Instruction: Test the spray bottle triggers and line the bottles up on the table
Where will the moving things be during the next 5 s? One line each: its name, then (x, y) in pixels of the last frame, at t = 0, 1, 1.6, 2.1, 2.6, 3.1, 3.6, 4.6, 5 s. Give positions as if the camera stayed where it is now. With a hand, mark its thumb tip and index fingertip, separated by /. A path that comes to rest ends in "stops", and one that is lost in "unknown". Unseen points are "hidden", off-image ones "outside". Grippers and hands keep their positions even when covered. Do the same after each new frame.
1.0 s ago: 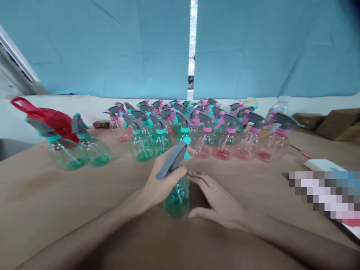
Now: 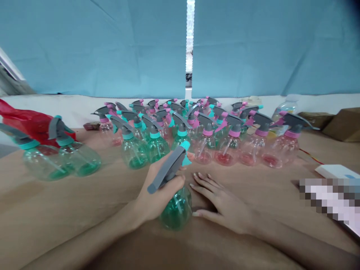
left hand: (183, 174)/(192, 157) (184, 175)/(192, 158) (187, 174)/(195, 157) (178, 178)/(189, 172) (179, 176)/(185, 170) (180, 172)/(181, 171) (183, 172)/(183, 171) unknown
right hand: (197, 216)/(191, 185) (199, 213)/(191, 184) (198, 208)/(191, 185) stops

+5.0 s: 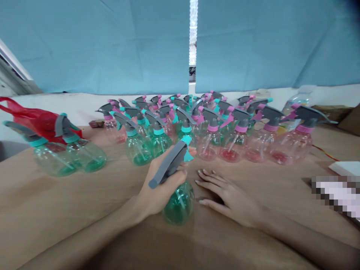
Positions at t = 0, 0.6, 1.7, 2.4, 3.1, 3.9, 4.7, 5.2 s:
green spray bottle with grey head: (177, 188) (177, 188) (177, 188) (178, 189) (178, 191) (177, 191) (177, 191) (176, 195)
left hand: (185, 169)/(190, 158) (187, 168)/(193, 146) (187, 169)/(194, 150) unknown

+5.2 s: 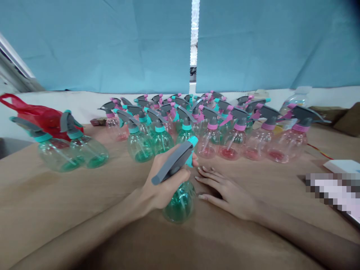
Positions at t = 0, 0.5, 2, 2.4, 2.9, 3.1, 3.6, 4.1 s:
green spray bottle with grey head: (178, 187) (181, 186) (108, 158) (111, 151) (112, 146) stops
green spray bottle with grey head: (138, 139) (138, 139) (138, 139) (138, 139) (138, 139) (138, 139) (137, 143) (134, 161)
left hand: (186, 170)/(193, 167) (190, 167)/(196, 152) (83, 184)/(82, 173) (86, 182)/(91, 175) (95, 178)/(99, 173) (94, 177)/(101, 172) (102, 194)/(109, 191) (114, 175)/(108, 160)

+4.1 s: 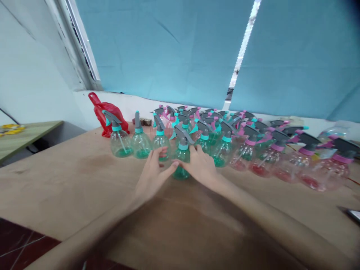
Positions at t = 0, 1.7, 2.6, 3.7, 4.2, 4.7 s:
green spray bottle with grey head: (182, 156) (232, 179) (230, 174) stops
left hand: (177, 162)/(169, 150) (240, 166)/(246, 162) (241, 160)/(244, 150) (240, 162)/(244, 154) (241, 165)/(243, 153) (237, 167)/(243, 157)

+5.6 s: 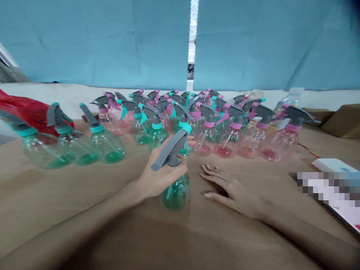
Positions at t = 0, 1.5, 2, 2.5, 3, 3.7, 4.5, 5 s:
left hand: (185, 164)/(197, 141) (186, 163)/(194, 146) (185, 165)/(197, 146) (181, 168)/(190, 160) (184, 167)/(193, 154) (189, 160)/(194, 140) unknown

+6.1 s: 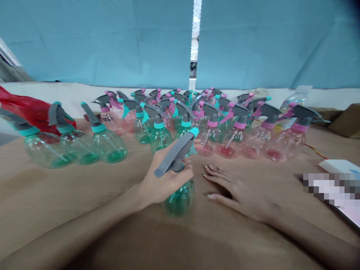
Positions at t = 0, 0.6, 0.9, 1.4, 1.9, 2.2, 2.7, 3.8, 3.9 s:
green spray bottle with grey head: (177, 180) (178, 179) (178, 179) (176, 184) (179, 180) (181, 179) (173, 181) (130, 150) (131, 147)
right hand: (212, 198)/(205, 176) (212, 198)/(205, 175) (212, 198)/(204, 175) (212, 198)/(204, 175) (212, 199)/(204, 175) (211, 199)/(203, 174) (180, 211)/(186, 176) (122, 160)/(135, 140) (125, 155)/(137, 135)

